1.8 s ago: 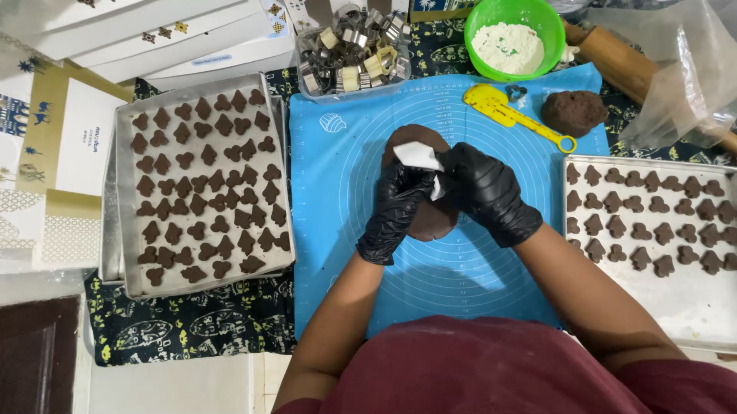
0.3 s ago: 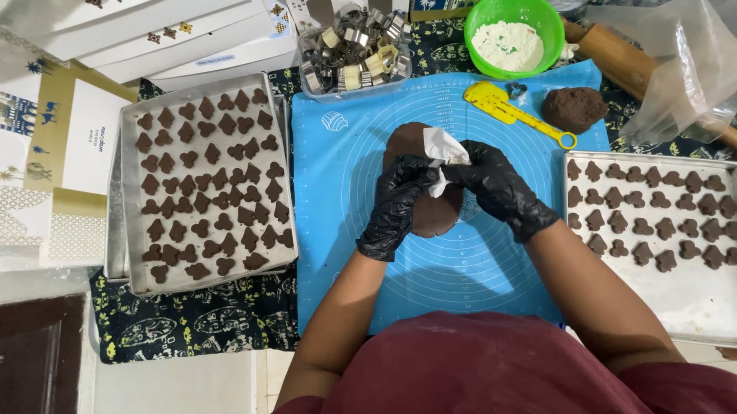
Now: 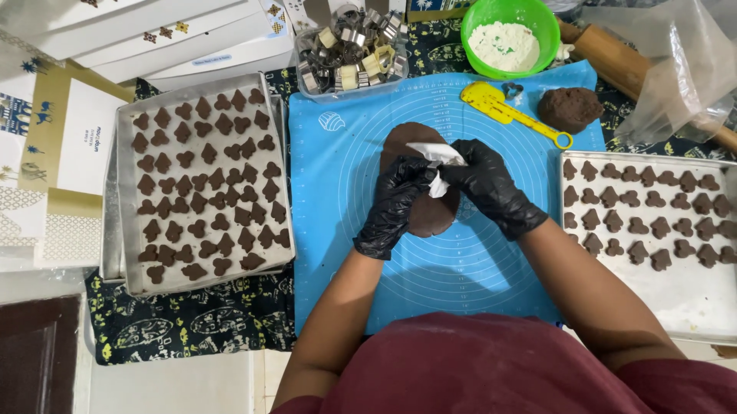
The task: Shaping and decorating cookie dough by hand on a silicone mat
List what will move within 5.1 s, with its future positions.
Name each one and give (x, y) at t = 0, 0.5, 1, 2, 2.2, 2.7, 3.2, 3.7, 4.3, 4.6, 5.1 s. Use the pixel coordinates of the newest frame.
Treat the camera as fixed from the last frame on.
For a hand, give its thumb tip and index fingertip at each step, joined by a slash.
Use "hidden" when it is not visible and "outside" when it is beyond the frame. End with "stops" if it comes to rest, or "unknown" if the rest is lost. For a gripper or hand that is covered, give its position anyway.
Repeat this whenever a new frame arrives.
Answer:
white tissue: (438, 156) (431, 157) (443, 159) (449, 167) (445, 168) (441, 181) (433, 177) (470, 154) (444, 164) (453, 160) (431, 180)
left hand: (422, 180)/(420, 166) (413, 175)/(416, 163) (429, 179)/(427, 159) (394, 183)/(393, 172) (390, 182)/(390, 172) (428, 172)/(426, 161) (427, 169)/(425, 159) (419, 181)/(421, 169) (425, 176)/(429, 167) (421, 165)/(423, 152) (423, 161)/(422, 143)
right hand: (434, 168)/(445, 151) (438, 165)/(446, 154) (441, 157)/(448, 148) (473, 159)/(484, 120) (436, 163)/(434, 145) (434, 171)/(437, 164) (433, 166)/(439, 162) (464, 151)/(456, 149) (438, 168)/(446, 159) (448, 153)/(459, 142) (437, 163)/(446, 159)

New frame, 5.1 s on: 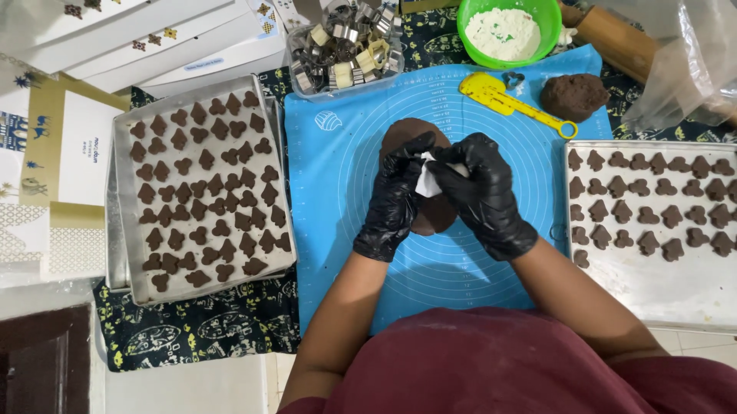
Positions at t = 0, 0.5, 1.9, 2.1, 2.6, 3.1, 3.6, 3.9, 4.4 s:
white tissue: (431, 178) (449, 190) (463, 199) (466, 203) (470, 204) (484, 199) (485, 191) (489, 188) (495, 163)
metal spade-shaped cookie cutter: (426, 162) (432, 165) hidden hidden hidden (459, 191) (447, 176) (430, 164) (423, 159)
left hand: (422, 158)/(420, 139) (431, 168)/(427, 152) (458, 186)/(461, 164) (453, 184)/(455, 170) (449, 187)/(453, 174) (459, 196)/(457, 179) (446, 190)/(450, 161) (424, 167)/(429, 146) (412, 161)/(424, 139)
right hand: (436, 161)/(445, 156) (438, 176)/(441, 173) (457, 200)/(453, 187) (453, 199)/(451, 185) (450, 203)/(449, 190) (466, 202)/(463, 199) (469, 190)/(469, 181) (485, 175)/(461, 165) (494, 152)/(496, 125)

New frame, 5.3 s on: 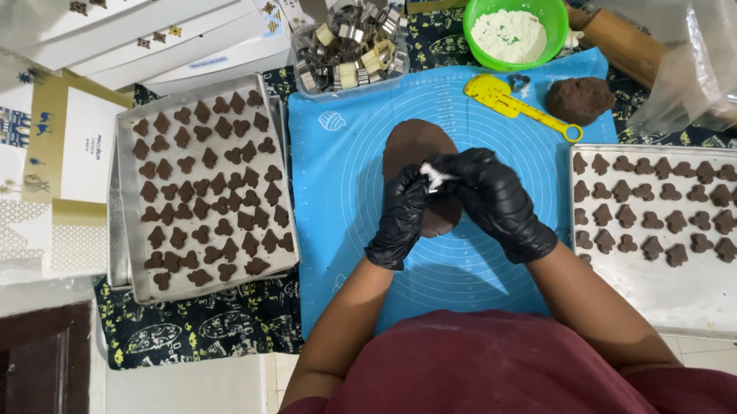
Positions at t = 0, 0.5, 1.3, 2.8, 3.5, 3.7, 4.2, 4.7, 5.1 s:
white tissue: (434, 176) (457, 175) hidden (478, 176) (465, 169) (470, 166) (468, 164) (471, 171) (479, 182)
metal spade-shaped cookie cutter: (425, 178) (427, 167) (427, 170) (429, 179) (438, 172) (440, 169) (445, 172) (447, 173) (453, 179)
left hand: (418, 171)/(423, 168) (419, 175)/(421, 171) (430, 175)/(423, 166) (432, 183)/(436, 184) (439, 182)/(443, 175) (438, 181)/(443, 171) (439, 187)/(442, 173) (443, 182)/(443, 177) (450, 184)/(448, 180)
right hand: (434, 183)/(436, 168) (473, 168)/(462, 164) (474, 176)/(464, 184) (464, 183)/(471, 155) (458, 174)/(459, 149) (469, 169)/(469, 147) (461, 167)/(467, 154) (460, 176)/(468, 164) (482, 194)/(478, 174)

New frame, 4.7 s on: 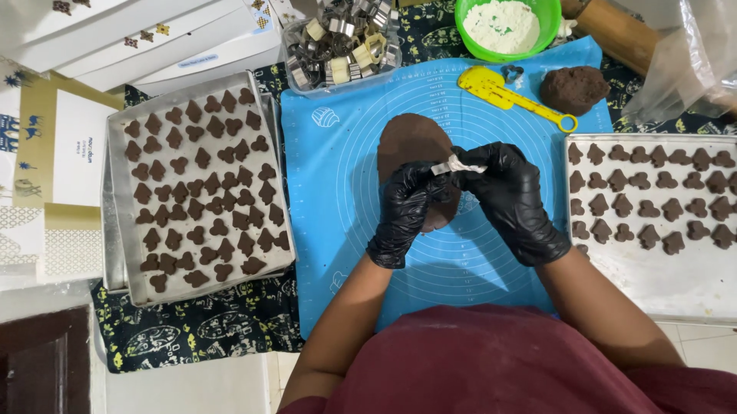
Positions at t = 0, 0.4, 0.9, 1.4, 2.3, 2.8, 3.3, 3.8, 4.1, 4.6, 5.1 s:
white tissue: (464, 166) (473, 176) (476, 163) (455, 171) (468, 168) (450, 157) (454, 170) (457, 199) (472, 195) (501, 164) (495, 161)
metal spade-shaped cookie cutter: (441, 168) (447, 174) (435, 172) (429, 168) (429, 164) (426, 164) (424, 157) (434, 171) (447, 167) (471, 149) (490, 133)
left hand: (437, 177)/(437, 172) (444, 179)/(442, 175) (428, 179)/(426, 164) (442, 177)/(429, 166) (439, 173)/(438, 170) (437, 175)/(435, 170) (401, 190)/(397, 183) (442, 178)/(437, 165) (446, 178)/(442, 163) (428, 166)/(425, 158) (399, 162)/(407, 155)
right hand: (454, 171)/(461, 158) (476, 188)/(472, 168) (478, 175)/(470, 148) (449, 182)/(457, 164) (470, 168)/(463, 151) (451, 161)/(451, 144) (458, 179)/(454, 155) (452, 179)/(451, 165) (469, 176)/(453, 166) (466, 157)/(479, 150) (508, 85)/(512, 67)

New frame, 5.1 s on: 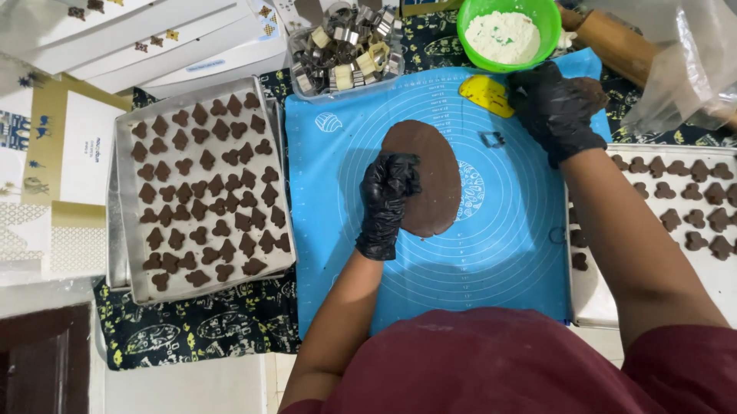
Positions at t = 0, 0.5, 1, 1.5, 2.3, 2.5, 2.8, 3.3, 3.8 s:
white tissue: (499, 168) (492, 166) (486, 163) (450, 172) (439, 178) (443, 180) (434, 181) (451, 186) (490, 170)
left hand: (403, 167)/(411, 161) (404, 171)/(410, 158) (437, 183)/(434, 160) (443, 173)/(438, 156) (440, 185)/(435, 166) (445, 189)/(439, 170) (437, 185)/(430, 170) (444, 188)/(433, 174) (431, 177)/(431, 163)
right hand: (513, 93)/(516, 76) (497, 102)/(501, 101) (486, 139)/(481, 143) (447, 177)/(460, 162) (452, 193)/(461, 179) (461, 200)/(468, 184) (447, 183)/(470, 178) (455, 194)/(453, 195) (464, 169)/(468, 157)

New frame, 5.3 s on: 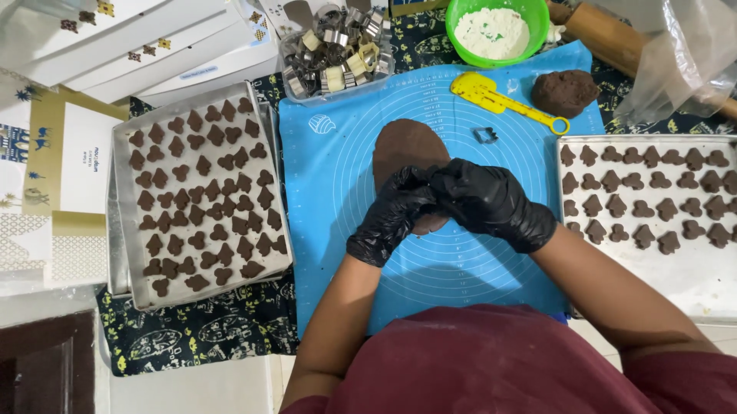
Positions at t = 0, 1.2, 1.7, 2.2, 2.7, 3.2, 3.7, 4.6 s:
white tissue: hidden (453, 188) (464, 155) (444, 188) (497, 153) (476, 179) (461, 182) hidden
left hand: (438, 193)/(434, 180) (445, 198)/(447, 189) (418, 187)/(422, 175) (425, 194)/(429, 178) (428, 186)/(434, 170) (430, 186)/(439, 178) (436, 190)/(434, 164) (437, 196)/(430, 171)
right hand: (435, 202)/(440, 182) (445, 194)/(444, 182) (457, 156)/(462, 145) (435, 195)/(435, 167) (481, 150)/(480, 144) (474, 169)/(462, 162) (461, 194)/(464, 163) (449, 184)/(468, 165)

